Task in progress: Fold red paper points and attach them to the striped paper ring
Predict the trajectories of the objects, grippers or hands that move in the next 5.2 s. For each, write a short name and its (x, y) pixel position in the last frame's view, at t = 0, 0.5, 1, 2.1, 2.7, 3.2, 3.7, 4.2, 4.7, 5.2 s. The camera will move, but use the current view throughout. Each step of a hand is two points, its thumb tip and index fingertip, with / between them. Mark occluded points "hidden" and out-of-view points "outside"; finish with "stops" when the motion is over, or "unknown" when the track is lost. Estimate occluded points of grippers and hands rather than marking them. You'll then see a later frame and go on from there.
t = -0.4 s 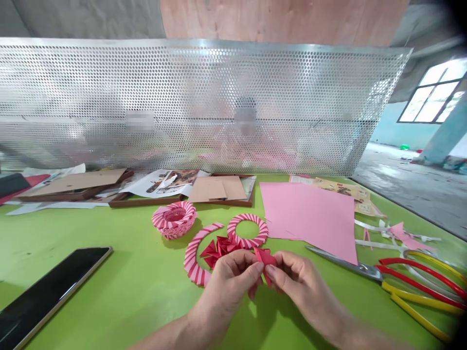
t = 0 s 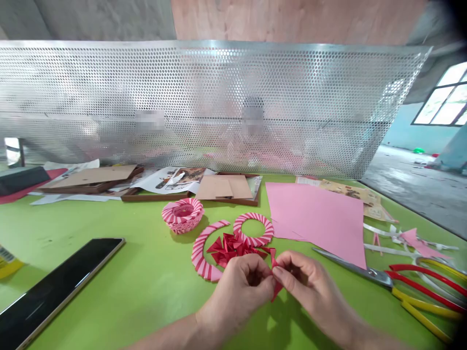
small folded red paper point: (276, 277) (274, 267) (272, 269) (279, 265) (283, 269) (280, 279) (281, 286) (279, 285) (277, 279) (275, 289)
left hand: (280, 275)/(271, 288) (279, 267)/(272, 290) (273, 260)/(276, 282) (276, 276)/(286, 260) (283, 278)/(291, 292) (286, 291)/(290, 315) (286, 292)/(289, 320) (280, 288)/(288, 317) (292, 297)/(281, 266) (283, 284)/(287, 290)
right hand: (273, 271)/(276, 279) (275, 265)/(272, 269) (277, 268)/(271, 265) (280, 274)/(272, 264) (292, 278)/(284, 262) (292, 284)/(285, 286) (293, 284)/(287, 295) (291, 287)/(286, 289) (291, 281)/(294, 292) (285, 286)/(291, 296)

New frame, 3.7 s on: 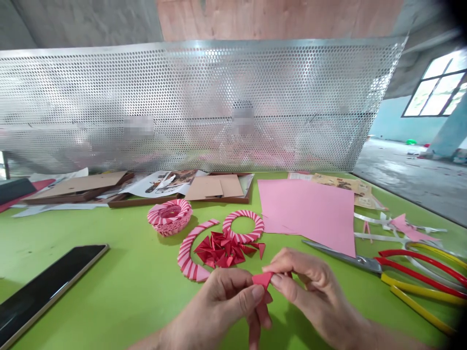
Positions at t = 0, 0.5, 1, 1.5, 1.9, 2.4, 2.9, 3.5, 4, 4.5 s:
small folded red paper point: (262, 280) (261, 279) (259, 273) (257, 284) (256, 285) (256, 286) (261, 291) (262, 295) (264, 276) (267, 282)
left hand: (266, 286)/(270, 315) (261, 282)/(268, 312) (269, 290)/(264, 260) (264, 278)/(269, 284) (262, 274)/(267, 294) (261, 278)/(270, 286) (263, 290)/(276, 282) (254, 294)/(276, 289) (261, 282)/(271, 287) (255, 293)/(268, 290)
right hand: (274, 277)/(268, 289) (274, 280)/(267, 283) (274, 274)/(276, 285) (267, 280)/(274, 290) (269, 283)/(282, 289) (265, 280)/(272, 283) (267, 282)/(273, 289) (266, 280)/(270, 296) (271, 278)/(270, 287) (276, 290)/(270, 283)

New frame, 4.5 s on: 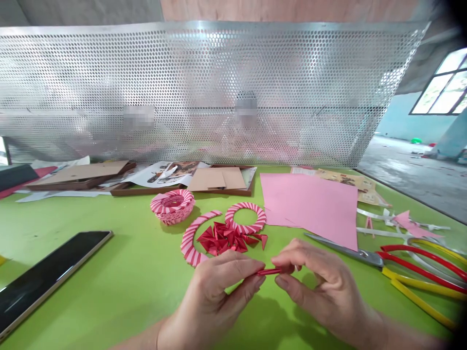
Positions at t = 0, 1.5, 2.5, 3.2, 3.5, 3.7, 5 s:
small folded red paper point: (270, 271) (268, 252) (239, 255) stops
pile of red paper points: (225, 238) (225, 238) (198, 257) (212, 243) (216, 247) stops
closed striped paper ring: (245, 218) (245, 218) (236, 222) (239, 213) (243, 211) stops
open striped paper ring: (188, 239) (188, 239) (183, 242) (199, 221) (202, 223) (200, 219) (200, 219)
large pink paper sheet: (311, 206) (311, 206) (311, 206) (311, 206) (311, 202) (309, 201) (323, 193)
left hand: (259, 281)/(272, 278) (252, 273)/(251, 249) (204, 268)/(205, 219) (196, 232)/(209, 217) (200, 235)/(212, 218) (223, 245)/(235, 226) (268, 280)/(279, 270)
right hand: (279, 279)/(274, 272) (276, 258)/(267, 257) (237, 254)/(231, 234) (254, 220)/(248, 225) (289, 217)/(283, 211) (303, 229)/(301, 201) (349, 201)/(346, 201)

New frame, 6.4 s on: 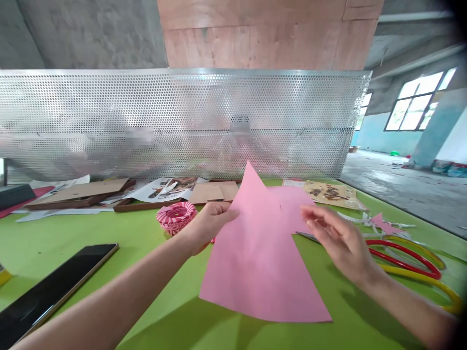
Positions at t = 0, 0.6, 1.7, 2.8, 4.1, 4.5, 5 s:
large pink paper sheet: (259, 258) (264, 232) (277, 290) (271, 250) (251, 242) (250, 241) (261, 262)
left hand: (244, 214)/(249, 220) (225, 219)/(231, 225) (224, 234)/(230, 231) (220, 215)/(242, 222) (232, 229)/(242, 249) (230, 228)/(236, 244) (242, 255)/(227, 276)
right hand: (309, 230)/(302, 215) (301, 223)/(294, 223) (311, 228)/(302, 226) (288, 211)/(278, 217) (277, 224)/(268, 232) (283, 216)/(278, 213) (266, 224)/(268, 231)

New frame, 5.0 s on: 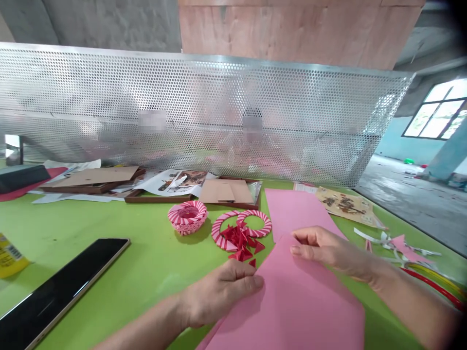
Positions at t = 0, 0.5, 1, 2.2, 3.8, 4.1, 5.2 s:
large pink paper sheet: (296, 303) (296, 302) (296, 307) (289, 290) (306, 299) (311, 295) (284, 304)
left hand: (264, 278)/(247, 299) (263, 277)/(248, 292) (268, 276)/(257, 289) (269, 230)/(265, 243) (244, 305)/(242, 327) (240, 289)/(235, 316) (224, 260)/(220, 272)
right hand: (291, 246)/(290, 252) (287, 248)/(297, 263) (288, 252)/(298, 265) (311, 266)/(316, 273) (327, 223)/(325, 227) (340, 228)/(338, 227) (315, 240)/(315, 248)

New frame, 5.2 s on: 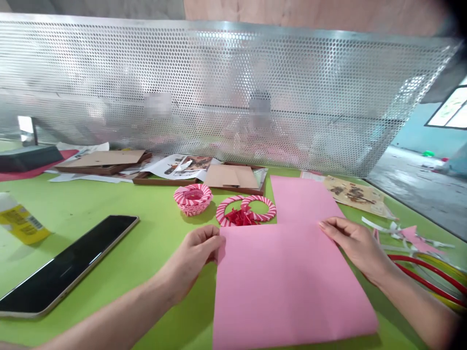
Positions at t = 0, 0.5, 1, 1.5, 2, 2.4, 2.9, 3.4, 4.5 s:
large pink paper sheet: (286, 282) (272, 306) (270, 311) (291, 314) (276, 313) (300, 326) (288, 317) (272, 314) (247, 292)
left hand: (228, 238)/(224, 250) (205, 262)/(197, 269) (223, 260)/(228, 250) (288, 331)/(289, 286) (269, 272)/(271, 246) (294, 304)/(303, 281) (254, 310)/(277, 297) (289, 251)/(286, 242) (278, 221)/(266, 233)
right hand: (321, 224)/(320, 232) (306, 245)/(313, 258) (302, 249)/(304, 261) (303, 250)/(306, 261) (303, 251)/(304, 260) (302, 249)/(303, 257) (302, 250)/(304, 259) (305, 238)/(305, 249) (302, 264)/(306, 274)

